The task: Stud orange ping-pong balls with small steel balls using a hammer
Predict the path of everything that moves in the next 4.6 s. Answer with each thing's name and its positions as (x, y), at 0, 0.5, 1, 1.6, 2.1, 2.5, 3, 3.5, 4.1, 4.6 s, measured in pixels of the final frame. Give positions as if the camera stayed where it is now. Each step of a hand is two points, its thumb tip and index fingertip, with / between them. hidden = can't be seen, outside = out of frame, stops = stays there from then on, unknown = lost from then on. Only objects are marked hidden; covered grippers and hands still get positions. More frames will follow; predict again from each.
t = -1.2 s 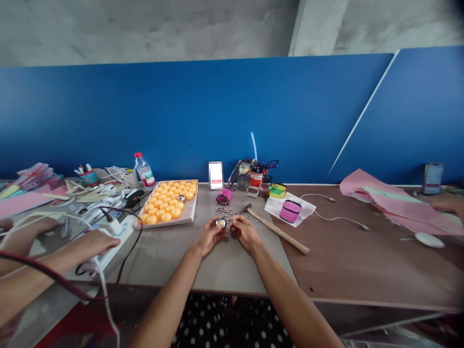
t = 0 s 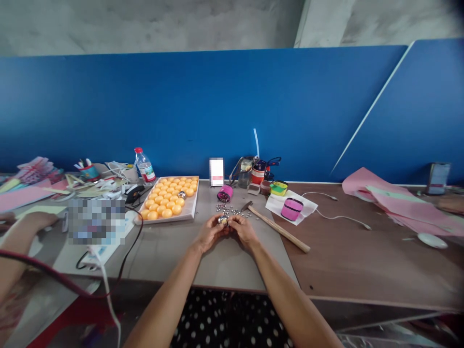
right hand: (228, 222)/(229, 222) (227, 222)/(228, 224) (227, 222)/(228, 225) (227, 223)/(229, 225) (227, 222)/(230, 224) (237, 215)/(237, 218) (245, 223)/(242, 218) (243, 218)/(239, 218) (230, 221)/(230, 219) (228, 222)/(227, 222)

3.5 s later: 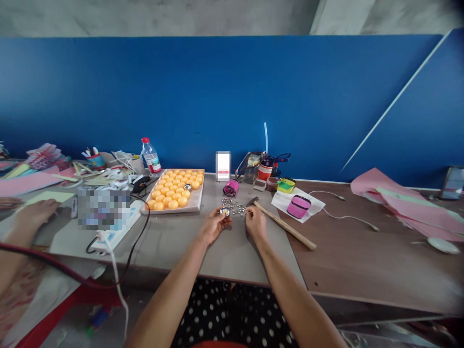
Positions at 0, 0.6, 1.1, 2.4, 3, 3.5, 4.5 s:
right hand: (248, 213)/(245, 212) (235, 215)/(235, 213) (234, 216)/(233, 216) (234, 217)/(236, 217) (236, 214)/(238, 217) (246, 210)/(244, 209) (269, 215)/(267, 212)

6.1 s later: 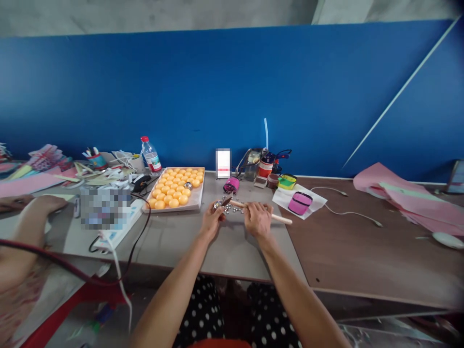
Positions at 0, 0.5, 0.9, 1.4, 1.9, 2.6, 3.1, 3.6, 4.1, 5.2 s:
left hand: (224, 207)/(222, 203) (222, 205)/(221, 207) (217, 203)/(218, 202) (213, 203)/(218, 201) (213, 202)/(218, 205) (211, 202)/(217, 209) (209, 201)/(216, 209) (209, 201)/(216, 206) (210, 201)/(215, 209) (212, 203)/(213, 214)

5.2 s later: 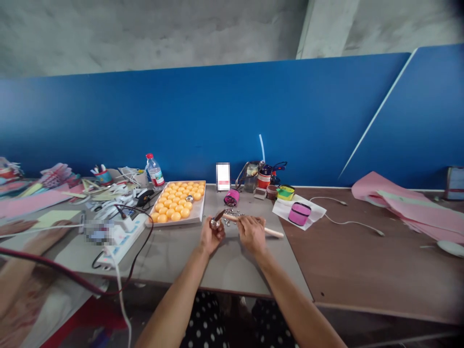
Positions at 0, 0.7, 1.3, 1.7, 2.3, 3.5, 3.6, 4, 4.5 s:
steel-studded orange ping-pong ball: (215, 223) (214, 221) (216, 221) (216, 222) (218, 221) (227, 222) (227, 222) stops
wooden-handled hammer: (252, 225) (268, 222) (283, 227) (284, 232) stops
left hand: (213, 215)/(214, 226) (211, 214)/(217, 217) (222, 218)/(221, 219) (222, 218)/(222, 218) (223, 219)/(223, 217) (229, 225)/(227, 217) (230, 225)/(228, 217) (231, 226)/(230, 217) (231, 227)/(232, 218)
right hand: (240, 221)/(239, 221) (254, 215)/(254, 213) (268, 217)/(268, 214) (270, 219)/(267, 219) (261, 222)/(255, 221) (240, 221)/(240, 220) (239, 222)/(240, 220) (238, 224)/(238, 225) (236, 225)/(237, 227)

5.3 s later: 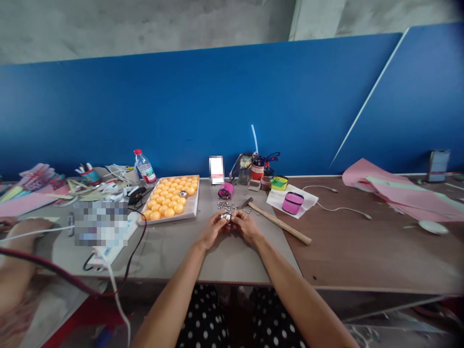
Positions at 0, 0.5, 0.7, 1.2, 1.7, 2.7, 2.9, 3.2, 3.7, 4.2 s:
right hand: (231, 218)/(234, 218) (248, 215)/(247, 208) (248, 217)/(247, 211) (253, 217)/(250, 213) (245, 218)/(242, 214) (244, 218)/(241, 218) (245, 215)/(241, 215) (237, 212)/(238, 213) (231, 218)/(232, 219) (231, 219)/(232, 220)

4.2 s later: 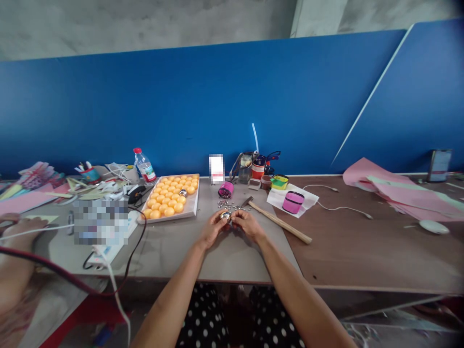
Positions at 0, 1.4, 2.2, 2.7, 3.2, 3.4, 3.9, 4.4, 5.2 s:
steel-studded orange ping-pong ball: (225, 217) (219, 215) (214, 213) stops
wooden-handled hammer: (278, 221) (278, 222) (274, 211) (252, 213) (252, 213) (250, 215) (254, 212) (250, 215) (253, 212)
left hand: (227, 220)/(228, 211) (224, 217)/(224, 209) (218, 212)/(216, 206) (220, 213)/(217, 212) stops
right hand: (231, 219)/(233, 220) (258, 212)/(260, 204) (263, 206)/(263, 200) (240, 211)/(240, 209) stops

